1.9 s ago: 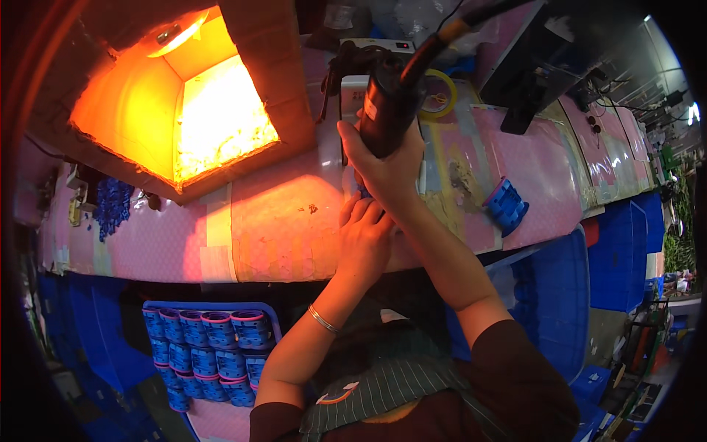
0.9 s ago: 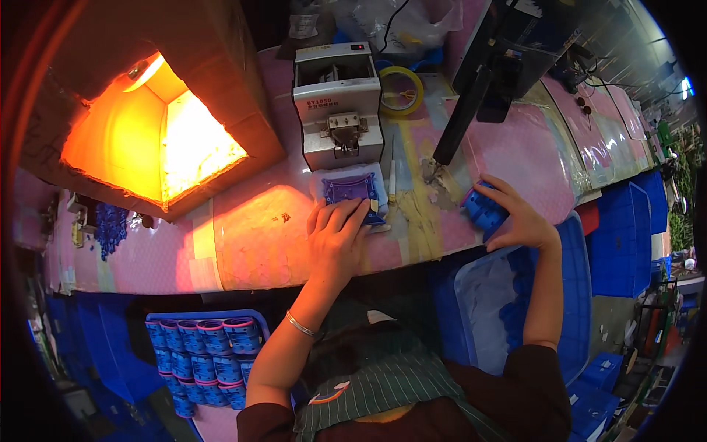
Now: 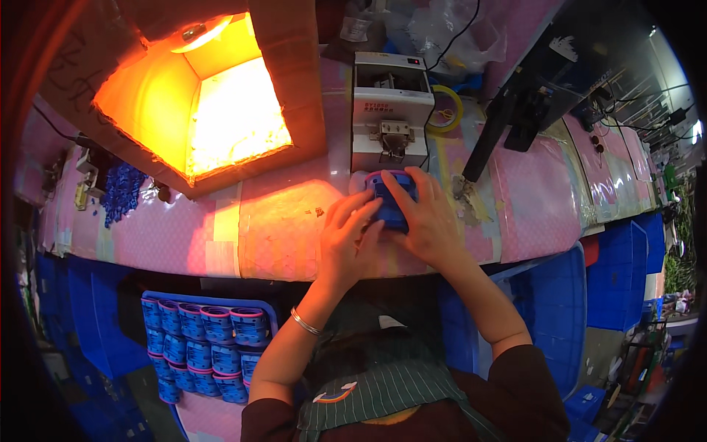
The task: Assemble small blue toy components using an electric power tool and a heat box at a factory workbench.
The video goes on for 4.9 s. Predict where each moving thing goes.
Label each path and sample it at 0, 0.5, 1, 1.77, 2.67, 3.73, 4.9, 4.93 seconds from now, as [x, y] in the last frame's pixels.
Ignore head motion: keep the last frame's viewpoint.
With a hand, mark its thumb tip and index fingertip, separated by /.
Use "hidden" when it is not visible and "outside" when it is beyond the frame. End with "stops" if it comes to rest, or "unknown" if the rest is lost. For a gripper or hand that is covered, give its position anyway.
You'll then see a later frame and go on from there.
blue toy shell half, purple inside: [384, 215] [388, 211] [334, 275] [192, 382] hidden hidden hidden hidden
blue toy shell half, pink rim: [391, 197] [391, 195] [341, 264] [190, 377] hidden hidden hidden hidden
left hand: [375, 223]/[375, 201] [379, 231]/[381, 200] [328, 273]/[322, 245] [207, 383]/[194, 381] [182, 318]/[172, 311] [253, 249]/[250, 244] [247, 246]/[247, 241] [247, 246]/[247, 241]
right hand: [388, 230]/[386, 174] [395, 229]/[388, 173] [362, 299]/[348, 248] [440, 225]/[444, 196] [467, 217]/[458, 199] [468, 214]/[464, 201] [544, 291]/[553, 288] [539, 291]/[548, 288]

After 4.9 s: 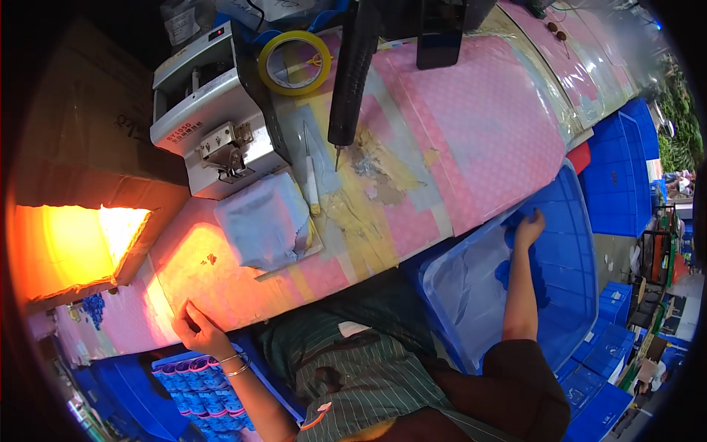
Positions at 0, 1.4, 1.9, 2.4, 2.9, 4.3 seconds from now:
blue toy shell half, purple inside: hidden hidden [536, 201] [435, 194] [416, 201] [405, 197]
blue toy shell half, pink rim: hidden hidden [544, 203] [426, 210] [400, 211] [400, 217]
left hand: [187, 307]/[185, 302] [189, 303]/[186, 299] [190, 303]/[188, 298] [117, 212]/[114, 207] [126, 152]/[128, 152] [271, 215]/[267, 214]
right hand: [530, 215]/[540, 208] [522, 220]/[527, 232] [563, 192]/[553, 184] [446, 179]/[453, 149] [412, 214]/[424, 158] [400, 206]/[416, 150]

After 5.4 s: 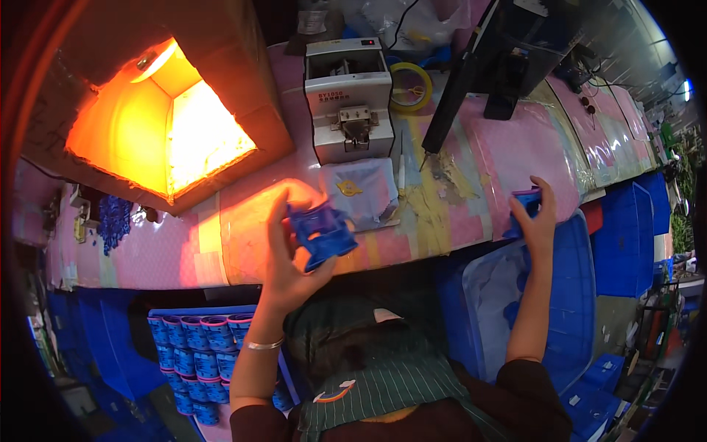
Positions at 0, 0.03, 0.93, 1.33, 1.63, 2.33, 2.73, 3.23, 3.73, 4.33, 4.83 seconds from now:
black electric screwdriver: [447, 106] [447, 106] [441, 95] [414, 59] [390, 58] [465, 104] [481, 116] [470, 127] [453, 148] [465, 146] [498, 141]
blue toy shell half, purple inside: [321, 233] [336, 228] [353, 189] [351, 186] [351, 188] [351, 188] [350, 200] [350, 200] [350, 200] [350, 200] [358, 189]
left hand: [333, 257]/[294, 192] [346, 257]/[307, 187] [376, 226]/[377, 199] [375, 225]/[378, 197] [371, 226]/[377, 200] [368, 221]/[375, 196] [346, 230]/[349, 207] [291, 214]/[288, 215] [350, 245]/[343, 234] [363, 237]/[356, 211] [366, 224]/[374, 199]
right hand: [516, 199]/[531, 177] [513, 197]/[533, 173] [418, 87]/[433, 84] [379, 43]/[394, 32] [353, 50]/[370, 36] [431, 90]/[435, 65] [447, 106]/[449, 79] [436, 118]/[433, 85] [407, 157]/[397, 104] [418, 152]/[416, 108] [468, 136]/[463, 100]

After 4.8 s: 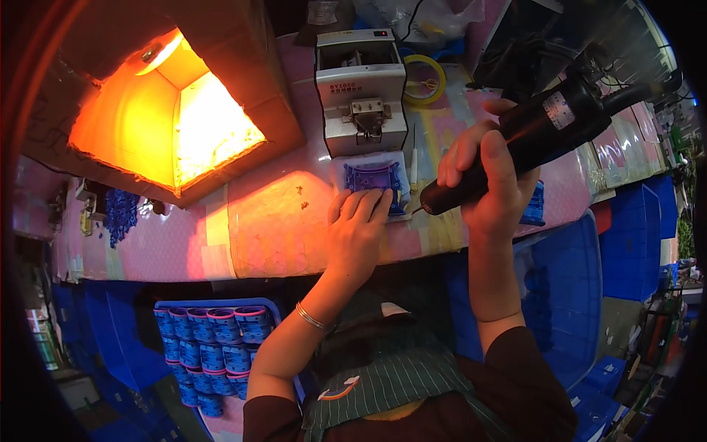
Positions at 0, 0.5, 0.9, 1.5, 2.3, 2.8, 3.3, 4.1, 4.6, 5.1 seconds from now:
black electric screwdriver: [519, 141] [515, 127] [505, 126] [379, 90] [354, 117] [374, 119] [377, 114] [363, 47] [337, 80] [333, 92]
blue toy shell half, purple inside: [373, 183] [373, 180] [372, 181] [364, 183] [354, 179] [356, 180] [356, 178] [373, 180] [368, 182] [358, 183]
right hand: [490, 135]/[484, 97] [491, 125]/[481, 88] [486, 127]/[476, 88] [348, 104]/[367, 75] [348, 151]/[356, 115] [348, 133]/[364, 118] [352, 124]/[366, 105] [342, 53]/[361, 43] [323, 90]/[342, 76] [316, 121]/[332, 97]

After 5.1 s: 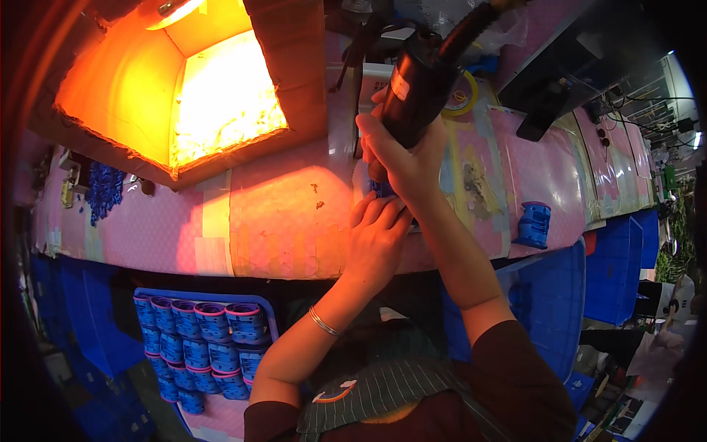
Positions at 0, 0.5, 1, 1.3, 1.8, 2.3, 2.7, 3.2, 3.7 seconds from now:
black electric screwdriver: [411, 97] [420, 100] [499, 136] [504, 149] [501, 141] [510, 158] stops
blue toy shell half, pink rim: [534, 224] [534, 224] [534, 224] [534, 224] [534, 224] [527, 222] [531, 208] [417, 195] [401, 195]
left hand: [401, 228]/[409, 207] [402, 222]/[408, 210] [400, 225]/[408, 200] [393, 225]/[403, 201] [393, 228]/[401, 203] [395, 219]/[402, 196] [396, 227]/[398, 205] [349, 223]/[350, 206] [371, 206]/[366, 185]
right hand: [360, 118]/[379, 95] [361, 109]/[387, 93] [477, 108]/[480, 110] [488, 126]/[486, 128] [475, 144]/[485, 137] [505, 237]/[527, 188] [504, 217]/[543, 184] [406, 229]/[413, 151] [398, 224]/[396, 153]

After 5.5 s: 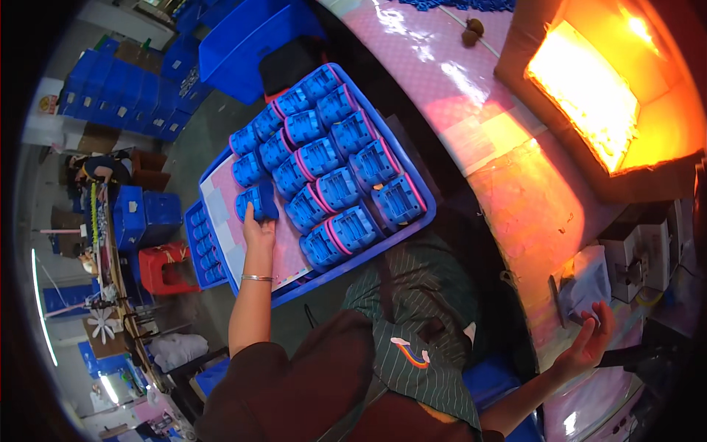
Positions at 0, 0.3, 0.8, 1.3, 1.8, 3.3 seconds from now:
blue cylindrical toy, pink rim: hidden hidden hidden hidden [484, 439] [567, 396]
left hand: [246, 201]/[253, 200] [246, 190]/[254, 192] [273, 110]/[256, 101] [410, 109]/[410, 79] [522, 143]/[533, 135] [608, 157]/[605, 146]
right hand: [593, 322]/[604, 305] [587, 387]/[596, 381] [461, 432]/[460, 438] [468, 419]/[469, 419] [485, 440]/outside [560, 401]/[586, 400]

